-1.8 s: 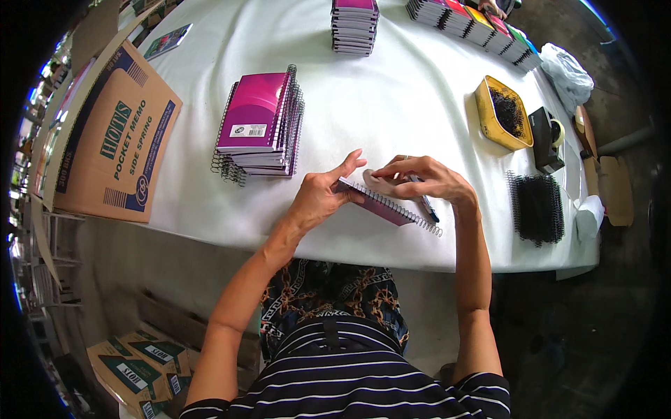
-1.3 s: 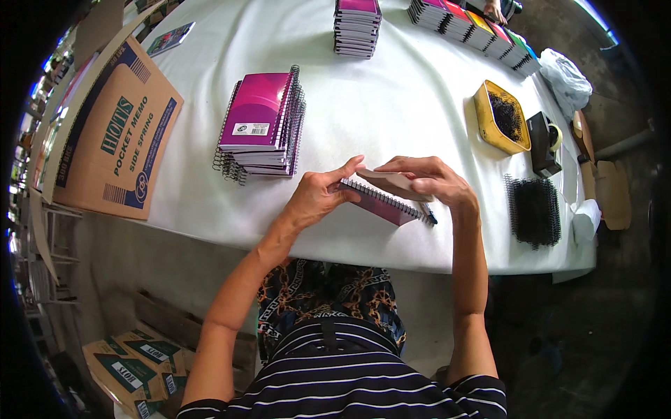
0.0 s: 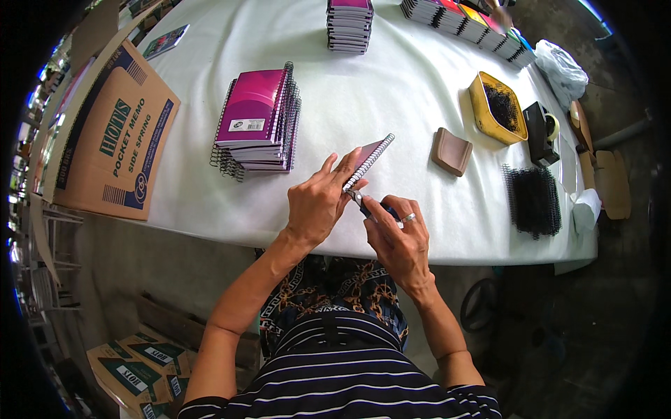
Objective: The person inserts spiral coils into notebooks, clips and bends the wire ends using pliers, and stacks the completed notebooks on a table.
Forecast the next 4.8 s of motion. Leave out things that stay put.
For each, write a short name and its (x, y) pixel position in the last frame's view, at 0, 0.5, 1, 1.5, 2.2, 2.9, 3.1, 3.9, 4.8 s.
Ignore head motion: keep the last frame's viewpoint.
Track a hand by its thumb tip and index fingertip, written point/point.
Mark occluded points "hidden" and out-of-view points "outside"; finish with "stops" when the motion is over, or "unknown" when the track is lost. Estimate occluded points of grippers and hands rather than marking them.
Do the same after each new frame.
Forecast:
magenta spiral notebook: (365, 161) (272, 67) (236, 61) (253, 116) (257, 107) (253, 108) (251, 117) (283, 142) (283, 140)
stack of magenta spiral notebooks: (258, 122) (258, 122) (258, 122) (258, 122) (258, 122) (257, 127) (256, 134) (288, 156) (291, 159)
blue-handled pliers: (373, 207) (413, 177) (425, 183) stops
left hand: (359, 183)/(360, 148) (311, 110)/(301, 58) (191, 59)/(209, 31) (239, 110)/(233, 94) (241, 68)/(246, 75) (230, 102)/(250, 113) (240, 106)/(254, 114) (295, 112)/(303, 126) (244, 147)/(223, 105)
right hand: (371, 221)/(367, 197) (410, 182)/(408, 164) (268, 93)/(251, 62) (305, 94)/(309, 76) (304, 89)/(308, 76) (301, 115)/(273, 126) (295, 136)/(293, 130) (266, 212)/(269, 165) (322, 103)/(324, 122)

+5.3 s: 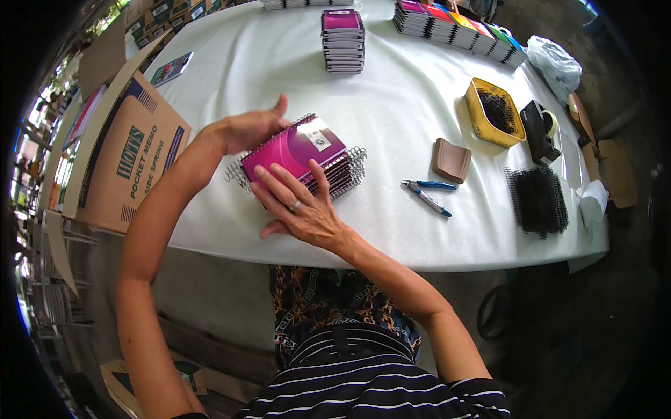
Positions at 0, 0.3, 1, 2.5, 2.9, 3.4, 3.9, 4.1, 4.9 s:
stack of magenta spiral notebooks: (301, 169) (307, 171) (302, 176) (306, 172) (311, 179) stops
blue-handled pliers: (427, 193) (427, 193) (427, 193) (427, 193) (427, 193) (427, 193) (424, 195) (413, 198) (383, 211)
left hand: (290, 94)/(299, 133) (298, 100)/(310, 141) (225, 103)/(233, 84) (280, 105)/(288, 130) (233, 139)/(228, 104) (272, 142)/(267, 100) (351, 185)/(350, 140) (343, 190)/(339, 161) (350, 174)/(395, 148)
right hand: (265, 229)/(258, 188) (266, 233)/(265, 196) (371, 170)/(364, 163) (260, 228)/(250, 187) (360, 126)/(361, 112) (364, 128)/(363, 125) (426, 201)/(424, 189) (406, 217)/(413, 194) (406, 202)/(358, 211)

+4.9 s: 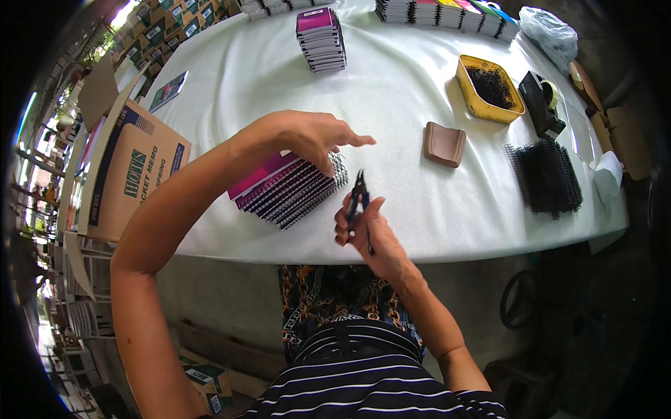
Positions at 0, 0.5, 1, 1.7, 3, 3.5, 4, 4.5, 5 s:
blue-handled pliers: (359, 203) (329, 209) (321, 194) (325, 198) (331, 204) (332, 208) (332, 203) (333, 207) (333, 208)
left hand: (329, 170)/(375, 138) (325, 158)/(373, 137) (326, 159)/(371, 133) (329, 156)/(368, 136) (328, 164)/(369, 143) (330, 168)/(369, 152) (327, 167)/(360, 154) (325, 169)/(352, 161) (327, 165)/(352, 164)
right hand: (387, 191)/(343, 206) (356, 187)/(311, 218) (348, 167)/(299, 207) (350, 172)/(303, 209) (355, 180)/(312, 215) (354, 186)/(313, 220) stops

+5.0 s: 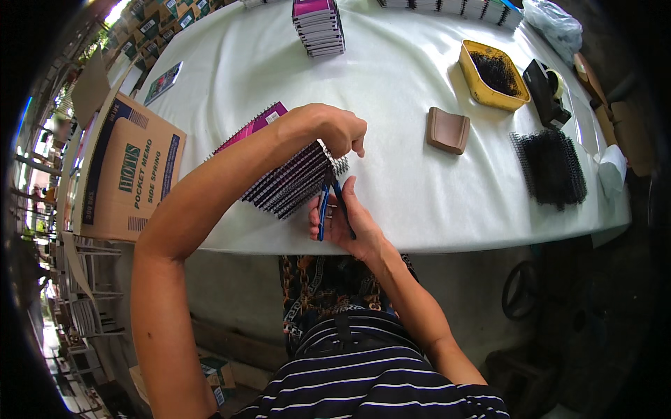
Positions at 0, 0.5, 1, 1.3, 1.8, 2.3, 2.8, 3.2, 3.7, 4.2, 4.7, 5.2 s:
blue-handled pliers: (331, 198) (334, 198) (337, 189) (339, 203) (342, 200) (339, 203) (339, 208) (347, 201) (348, 202) (349, 204) (438, 177) (438, 177)
left hand: (325, 152)/(351, 151) (327, 156)/(354, 158) (331, 160)/(351, 159) (334, 162)/(353, 159) (340, 166)/(348, 162) (340, 165)/(348, 162) (343, 172)/(350, 166) (346, 170)/(353, 162) (349, 167)/(359, 163) (354, 168)/(365, 158) (369, 133)/(391, 102) (240, 198)/(234, 142)
right hand: (352, 175)/(312, 209) (354, 177)/(318, 210) (357, 175)/(326, 208) (358, 179)/(321, 214) (356, 178)/(333, 213) (357, 181)/(320, 214) (356, 183)/(324, 215) (360, 178)/(336, 210) unknown

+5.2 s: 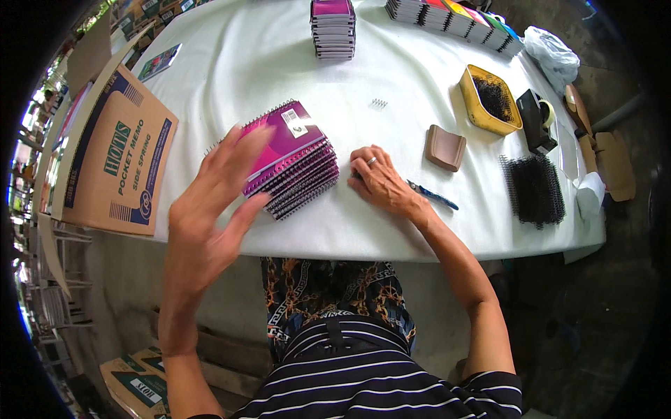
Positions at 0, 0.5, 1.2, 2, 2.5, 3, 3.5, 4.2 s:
magenta spiral notebook: (273, 141) (273, 141) (262, 149) (264, 123) stops
stack of magenta spiral notebooks: (284, 163) (284, 163) (270, 168) (277, 151) stops
blue-handled pliers: (430, 196) (430, 196) (430, 196) (413, 175) (393, 139) (353, 109) (351, 111) (356, 118)
bunch of black wire offcuts: (358, 176) (427, 129) (498, 83) hidden hidden hidden hidden hidden
left hand: (254, 195)/(262, 133) (236, 237)/(208, 214) (276, 219)/(250, 197) (279, 148)/(265, 107) (303, 148)/(298, 117) stops
right hand: (350, 182)/(352, 160) (366, 95)/(376, 96) (489, 75)/(491, 72) (400, 207)/(412, 168) (381, 170)/(375, 135) (347, 133)/(324, 134) (351, 134)/(346, 130) (349, 138)/(342, 134)

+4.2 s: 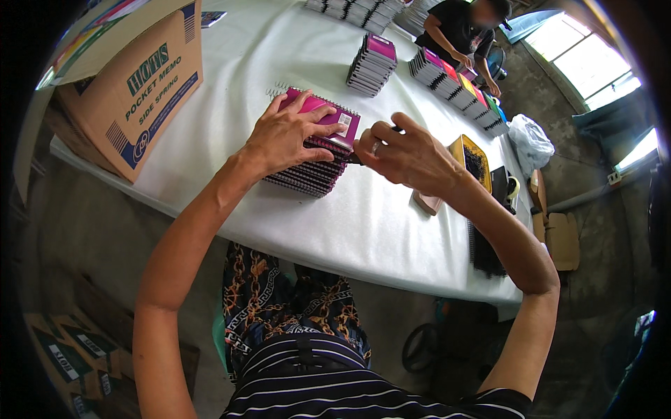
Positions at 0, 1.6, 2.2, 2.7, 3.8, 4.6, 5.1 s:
blue-handled pliers: (372, 147) (366, 156) (362, 167) (352, 176) (351, 175) (352, 177) (346, 185)
right hand: (378, 159)/(375, 154) (374, 166)/(362, 160) (374, 174)/(364, 169) (372, 191)/(372, 181) (357, 189)/(360, 176) (355, 188)/(354, 176) (358, 194)/(357, 190)

